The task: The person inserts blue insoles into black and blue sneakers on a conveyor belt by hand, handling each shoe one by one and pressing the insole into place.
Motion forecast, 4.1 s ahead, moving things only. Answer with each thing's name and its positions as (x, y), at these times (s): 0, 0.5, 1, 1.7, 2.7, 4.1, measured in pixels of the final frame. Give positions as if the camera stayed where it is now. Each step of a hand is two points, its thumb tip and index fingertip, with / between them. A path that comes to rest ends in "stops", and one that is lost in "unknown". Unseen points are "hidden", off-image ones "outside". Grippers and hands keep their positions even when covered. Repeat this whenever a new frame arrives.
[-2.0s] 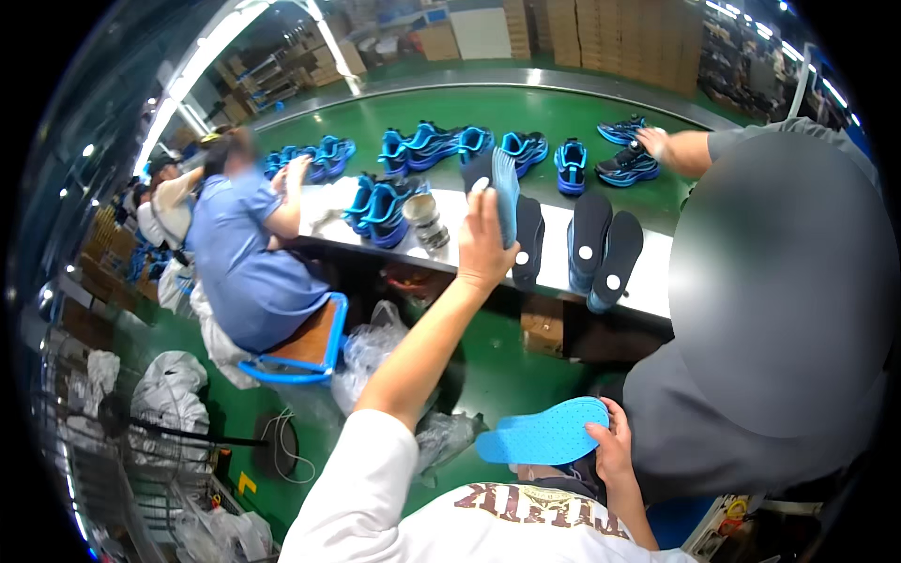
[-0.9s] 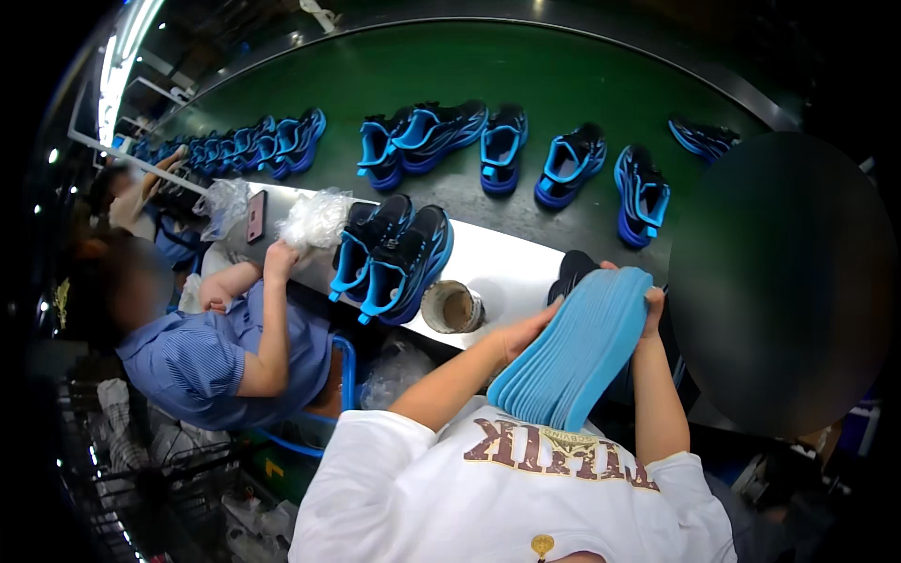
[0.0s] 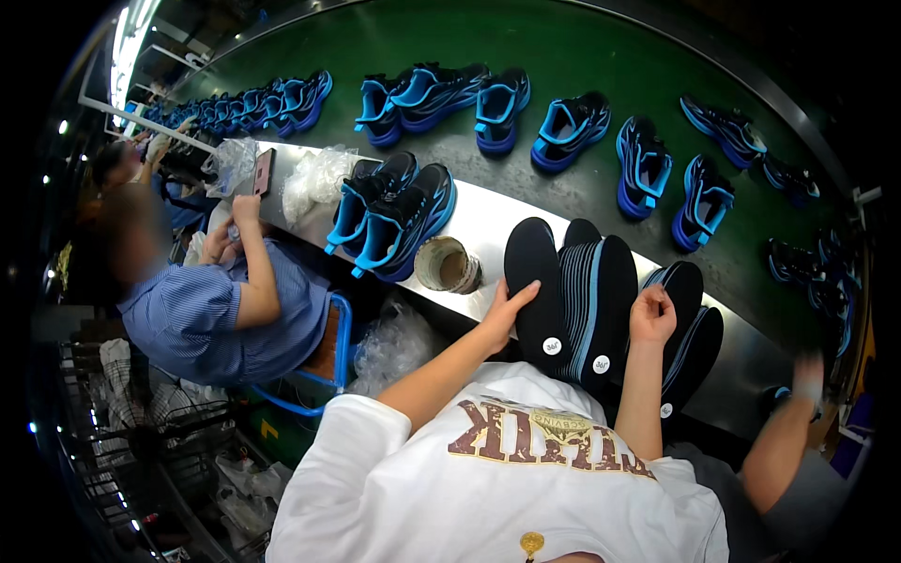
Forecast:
stack of blue and black insoles: (569, 300) (573, 302) (569, 303) (590, 296) hidden (600, 258)
black and blue sneaker: (379, 110) (379, 110) (379, 110) (379, 110) (445, 101) (553, 139)
black and blue sneaker: (438, 94) (438, 94) (438, 94) (438, 94) (498, 110) (586, 122)
black and blue sneaker: (500, 110) (500, 110) (500, 110) (500, 110) (535, 111) (634, 134)
black and blue sneaker: (570, 132) (570, 132) (570, 132) (570, 132) (571, 117) (673, 148)
left hand: (533, 286)/(522, 276) (538, 291)/(526, 275) (545, 271)/(560, 279) (447, 190)/(451, 172) (486, 145)/(494, 133) (550, 97)/(548, 99)
right hand: (667, 289)/(659, 274) (625, 313)/(643, 293) (602, 301)/(611, 293) (603, 336)/(653, 306) (526, 156)/(532, 142) (658, 283)/(688, 254)

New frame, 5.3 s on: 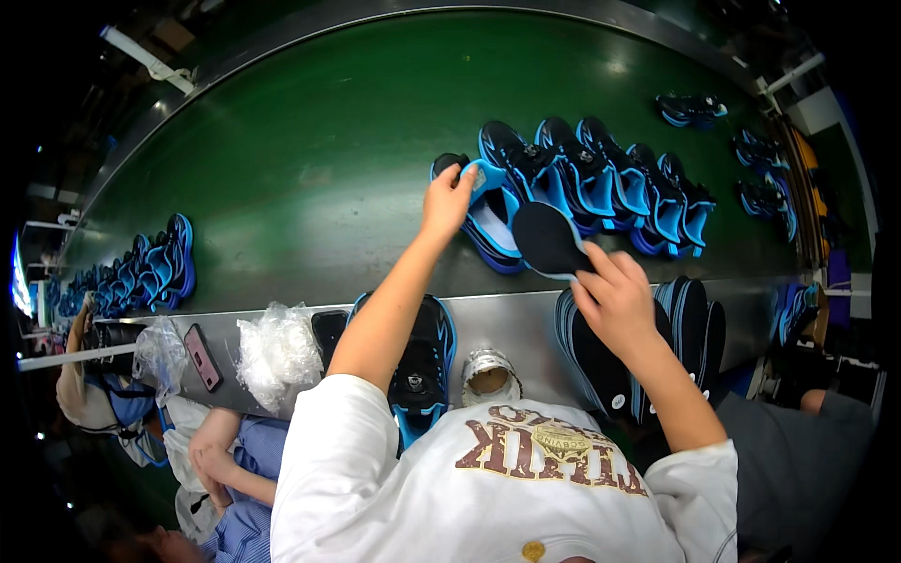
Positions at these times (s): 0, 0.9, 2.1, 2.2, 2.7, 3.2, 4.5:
black and blue sneaker: (481, 214) (461, 204) (458, 213) (463, 215) (431, 194) (434, 212) (382, 193)
black and blue sneaker: (527, 176) (527, 176) (527, 176) (527, 176) (527, 176) (527, 176) (493, 211)
blue and black insole: (553, 242) (483, 217) (482, 234) (482, 233) (435, 200) (439, 218) (382, 198)
blue and black insole: hidden hidden hidden hidden hidden (676, 368) (509, 220)
left hand: (472, 169)/(463, 174) (470, 171)/(463, 191) (474, 208)/(465, 180) (474, 219)/(466, 193) (400, 169)/(396, 153) (407, 185)/(407, 172) (484, 170)/(473, 183)
right hand: (581, 289)/(587, 280) (498, 237)/(503, 237) (507, 269)/(510, 254) (522, 289)/(520, 272) (470, 277)/(467, 240) (668, 406)/(690, 373) (527, 245)/(527, 242)

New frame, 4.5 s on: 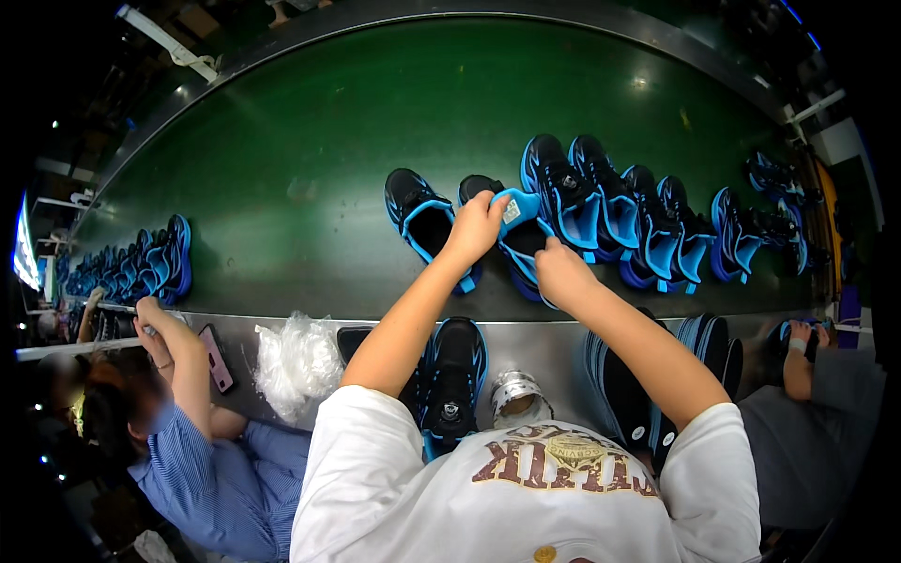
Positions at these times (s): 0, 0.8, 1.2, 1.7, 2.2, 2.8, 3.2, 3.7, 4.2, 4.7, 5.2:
black and blue sneaker: (512, 236) (501, 230) (496, 231) (488, 228) (487, 232) (480, 240) (457, 229) stops
black and blue sneaker: (560, 194) (560, 194) (560, 194) (560, 194) (560, 194) (581, 206) (601, 222) (592, 218) (583, 233) (584, 234) (574, 228)
blue and black insole: (527, 245) (510, 243) (506, 246) (504, 247) (497, 245) (488, 251) (465, 244) stops
blue and black insole: hidden hidden hidden hidden hidden hidden (624, 373) (647, 378) (593, 247) (590, 248) (581, 242)
left hand: (507, 197)/(495, 207) (493, 201)/(486, 218) (487, 204)/(477, 214) (494, 227)/(481, 196) (470, 233)/(461, 207) (445, 232)/(444, 217) (415, 156)/(407, 175) (608, 219)/(589, 190) (583, 186)/(569, 209) (595, 198)/(566, 213) (581, 195)/(560, 213)
right hand: (542, 270)/(543, 267) (518, 258)/(521, 256) (522, 269)/(523, 266) (505, 291)/(517, 276) (537, 315)/(530, 293) (597, 268)/(608, 254) (619, 404)/(630, 384) (644, 417)/(666, 394) (609, 273)/(608, 270) (600, 282)/(606, 273) (583, 256)/(584, 254)

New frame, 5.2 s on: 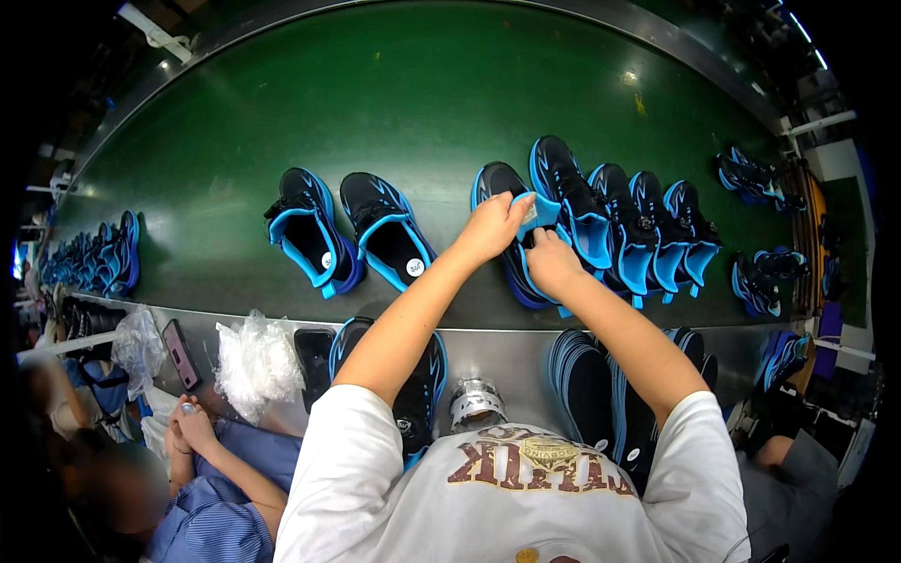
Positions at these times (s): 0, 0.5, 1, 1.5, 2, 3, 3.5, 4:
blue and black insole: (532, 246) (542, 264) hidden hidden hidden (526, 257) (542, 282) (545, 285)
left hand: (531, 198)/(510, 216) (536, 205)/(522, 217) (566, 243)/(547, 220) (568, 251)/(550, 220) (564, 245)/(547, 211) (513, 234)/(511, 225) (532, 278)/(524, 274) (531, 277)/(525, 271)
right hand: (534, 261)/(535, 259) (541, 278)/(537, 268) (509, 252)/(505, 237) (511, 248)/(508, 235) (506, 249)/(506, 238) (552, 319)/(555, 300) (555, 314)/(564, 300) (555, 311)/(564, 297)

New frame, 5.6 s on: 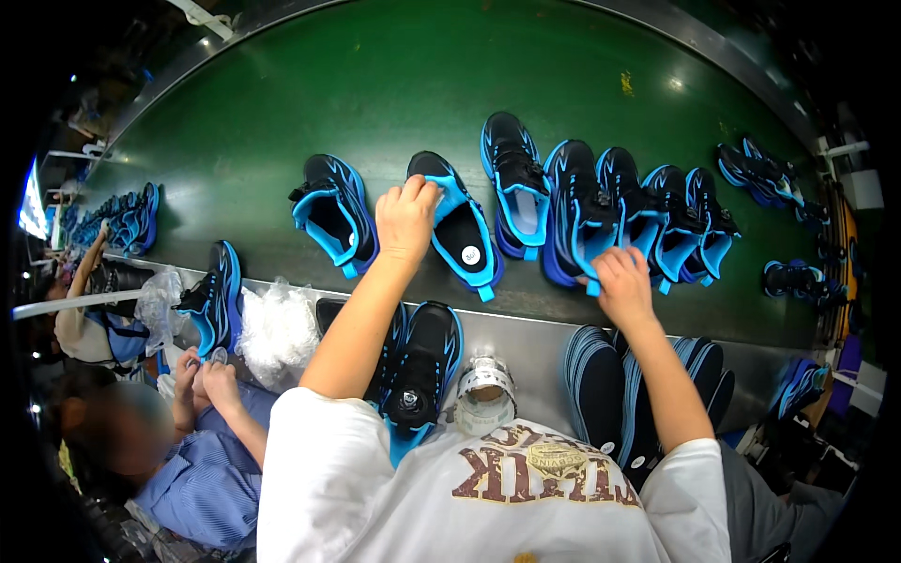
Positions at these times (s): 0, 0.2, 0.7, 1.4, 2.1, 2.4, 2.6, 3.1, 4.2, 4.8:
black and blue sneaker: (455, 225) (461, 222) (428, 217) stops
black and blue sneaker: (515, 184) (515, 184) (515, 184) (537, 226) (529, 227) (528, 226) (526, 227) (529, 230) (498, 217) (502, 212)
black and blue sneaker: (579, 213) (629, 198) (599, 189) stops
black and blue sneaker: (629, 205) (672, 195) (647, 190) stops
black and blue sneaker: (673, 224) (704, 224) (685, 219) stops
black and blue sneaker: (710, 225) (732, 231) (719, 224) stops
blue and black insole: (462, 239) (468, 237) (435, 237) stops
blue and black insole: hidden hidden (652, 406) (605, 308) (545, 241) (537, 243) (533, 241) (538, 241) (513, 233) (520, 226)
left hand: (436, 194)/(430, 188) (445, 200)/(439, 199) (499, 162)/(481, 155) (546, 181)/(531, 207) (548, 192)/(536, 205) (541, 189)/(530, 208) (534, 190)/(530, 205) (529, 188)/(514, 169) (481, 196)/(478, 182) (470, 175)/(462, 182)
right hand: (590, 280)/(599, 265) (642, 257)/(649, 238) (641, 443)/(669, 422) (606, 299)/(613, 307) (563, 276)/(566, 274) (540, 252)/(541, 250) (536, 257)/(539, 253) (541, 270)/(545, 268) (523, 294)/(526, 276) (621, 438)/(638, 416)

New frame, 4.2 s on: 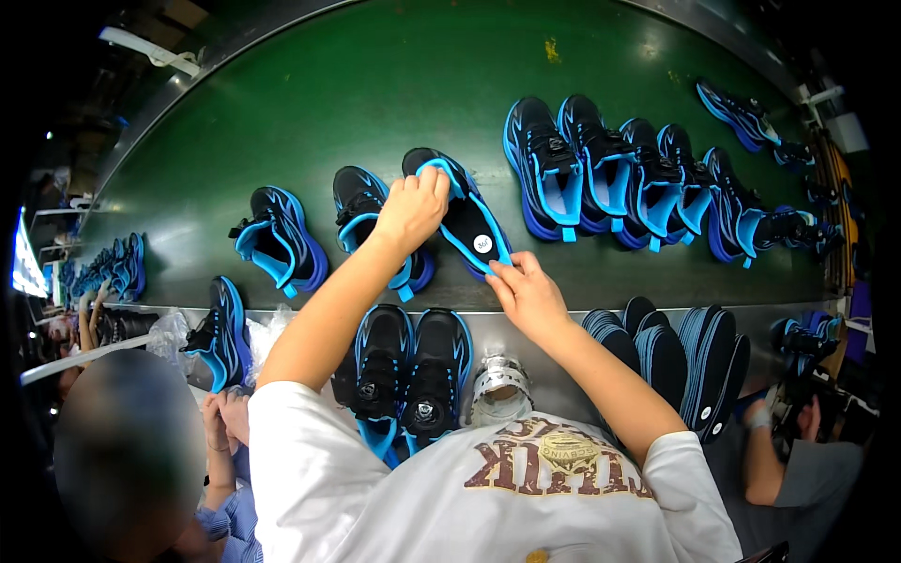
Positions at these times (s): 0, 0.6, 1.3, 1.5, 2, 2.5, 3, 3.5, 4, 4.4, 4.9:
black and blue sneaker: (542, 167) (542, 167) (545, 168) (547, 200) (549, 207) (549, 209) (552, 209) (548, 210) (542, 201) (558, 223) (559, 222)
blue and black insole: (469, 228) (467, 216) (478, 210) stops
blue and black insole: hidden (624, 375) (682, 296) (628, 226) (560, 216) (559, 219) (557, 219) (563, 228) (568, 237) (573, 245) (576, 241)
left hand: (439, 197)/(432, 184) (420, 179)/(415, 188) (561, 165)/(549, 135) (570, 166)/(538, 160) (559, 162)/(542, 185) (559, 165)/(538, 192) (560, 168)/(537, 192) (565, 163)/(546, 185) (573, 182)/(548, 189) (563, 185)/(543, 184) (567, 226)/(563, 202)
right hand: (492, 284)/(493, 267) (619, 414)/(634, 389) (679, 342)/(701, 310) (653, 280)/(658, 271) (556, 229)/(560, 221) (564, 236)/(561, 234) (561, 238)/(564, 237) (558, 231)/(547, 221) (546, 233)/(538, 227) (578, 293)/(595, 270) (573, 291)/(578, 254)

